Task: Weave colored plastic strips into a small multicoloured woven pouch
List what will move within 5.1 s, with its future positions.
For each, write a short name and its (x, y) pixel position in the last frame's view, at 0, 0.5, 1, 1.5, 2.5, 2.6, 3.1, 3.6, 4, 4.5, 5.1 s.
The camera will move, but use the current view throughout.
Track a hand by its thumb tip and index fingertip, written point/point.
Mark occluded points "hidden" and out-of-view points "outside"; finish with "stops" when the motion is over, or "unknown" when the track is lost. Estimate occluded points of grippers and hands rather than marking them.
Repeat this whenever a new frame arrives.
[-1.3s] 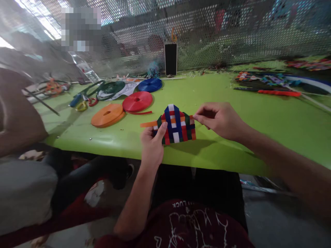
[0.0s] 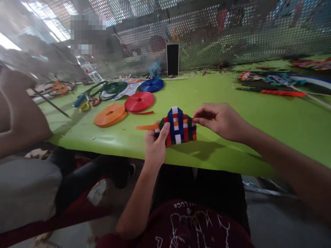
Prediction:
left hand: (168, 122)/(170, 123) (164, 119)/(165, 122) (162, 119)/(163, 122) (172, 121)/(172, 120) (169, 123)/(170, 132) (169, 123)/(170, 132) (167, 123)/(169, 133) (165, 123)/(164, 135) (168, 122)/(168, 135) stops
right hand: (190, 121)/(194, 122) (217, 116)/(215, 117) (212, 115)/(215, 116) (194, 122)/(198, 124) (190, 123)/(196, 128) (190, 123)/(197, 128) (192, 124)/(199, 129) (223, 113)/(225, 113) (223, 110)/(225, 114) (220, 114)/(222, 118) (204, 125)/(201, 125)

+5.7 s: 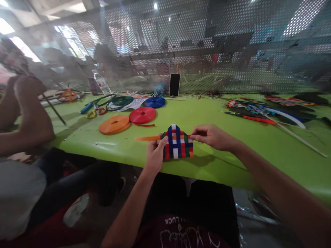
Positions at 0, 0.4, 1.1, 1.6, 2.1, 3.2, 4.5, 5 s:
left hand: (168, 135)/(167, 144) (168, 135)/(167, 140) (165, 135)/(164, 140) (175, 139)/(170, 137) (173, 137)/(170, 136) (173, 135)/(170, 131) (176, 136)/(172, 133) (177, 138)/(173, 134)
right hand: (188, 139)/(191, 142) (188, 138)/(193, 142) (187, 139)/(190, 142) (187, 139)/(193, 144) (185, 140)/(186, 143) (206, 133)/(206, 135) (187, 138)/(187, 140) (190, 139)/(189, 141)

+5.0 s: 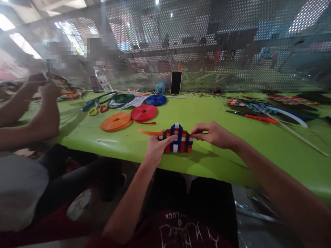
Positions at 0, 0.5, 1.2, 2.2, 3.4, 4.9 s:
multicoloured woven pouch: (177, 140) (183, 144) (184, 145) (185, 147) (184, 148) (183, 146)
orange plastic strip: (176, 136) (180, 146) (186, 153) (193, 156) (183, 152) (185, 150)
left hand: (178, 135)/(175, 131) (161, 136)/(155, 125) (189, 162)/(192, 152) (192, 170)/(191, 153) (197, 174)/(195, 153) (198, 174)/(197, 156)
right hand: (191, 136)/(190, 139) (202, 146)/(199, 147) (203, 156)/(199, 157) (222, 158)/(215, 159) (187, 142)/(188, 144) (187, 143)/(175, 139)

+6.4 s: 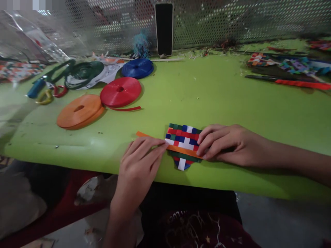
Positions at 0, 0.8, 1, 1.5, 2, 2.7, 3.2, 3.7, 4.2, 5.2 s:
left hand: (161, 150)/(170, 145) (163, 150)/(173, 147) (163, 149)/(172, 147) (165, 145)/(172, 141) (201, 172)/(208, 157) (199, 170)/(205, 159) (197, 171)/(206, 160) (200, 169)/(207, 159) (206, 168)/(207, 159) (211, 171)/(210, 158)
right hand: (208, 159)/(204, 166) (210, 162)/(204, 163) (209, 163)/(203, 162) (210, 157)/(194, 149) (211, 158)/(198, 155) (202, 152)/(203, 148) (200, 151)/(195, 143) (202, 147)/(198, 142) (205, 142)/(199, 131) (221, 144)/(204, 140)

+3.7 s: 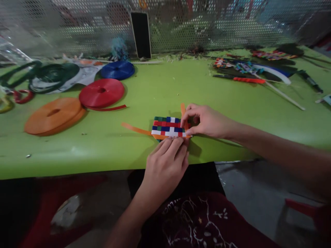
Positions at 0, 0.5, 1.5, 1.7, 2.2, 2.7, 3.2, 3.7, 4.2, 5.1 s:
orange plastic strip: (164, 138) (166, 138) (165, 137) (165, 137) (166, 137) (172, 137) stops
left hand: (185, 150)/(189, 140) (189, 148)/(190, 141) (193, 150)/(192, 140) (194, 154)/(191, 136) (194, 151)/(191, 137) (175, 167)/(188, 155) (169, 160)/(178, 148) (164, 168)/(177, 158) (165, 158)/(173, 145) (161, 162)/(172, 148)
right hand: (185, 133)/(182, 129) (187, 129)/(181, 120) (200, 128)/(187, 128) (200, 129)/(186, 126) (196, 125)/(187, 123) (193, 121)/(187, 126) stops

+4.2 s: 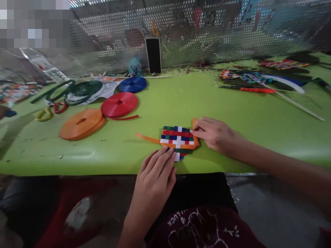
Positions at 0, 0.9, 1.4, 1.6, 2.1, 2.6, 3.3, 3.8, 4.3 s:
orange plastic strip: (178, 147) (178, 146) (177, 147) (177, 147) (177, 147) (178, 147) (171, 151) (177, 155) (178, 138)
left hand: (172, 166)/(179, 153) (168, 170)/(179, 157) (165, 174)/(176, 158) (167, 173)/(176, 157) (165, 169)/(175, 156) (170, 170)/(178, 158) (206, 162)/(195, 146) (163, 150)/(170, 141) (190, 131)/(185, 128)
right hand: (198, 131)/(194, 136) (198, 133)/(193, 137) (199, 134)/(193, 137) (199, 134)/(192, 137) (200, 134)/(192, 137) (199, 133)/(192, 136) (199, 130)/(190, 127) (186, 127)/(181, 126) (197, 107)/(207, 105)

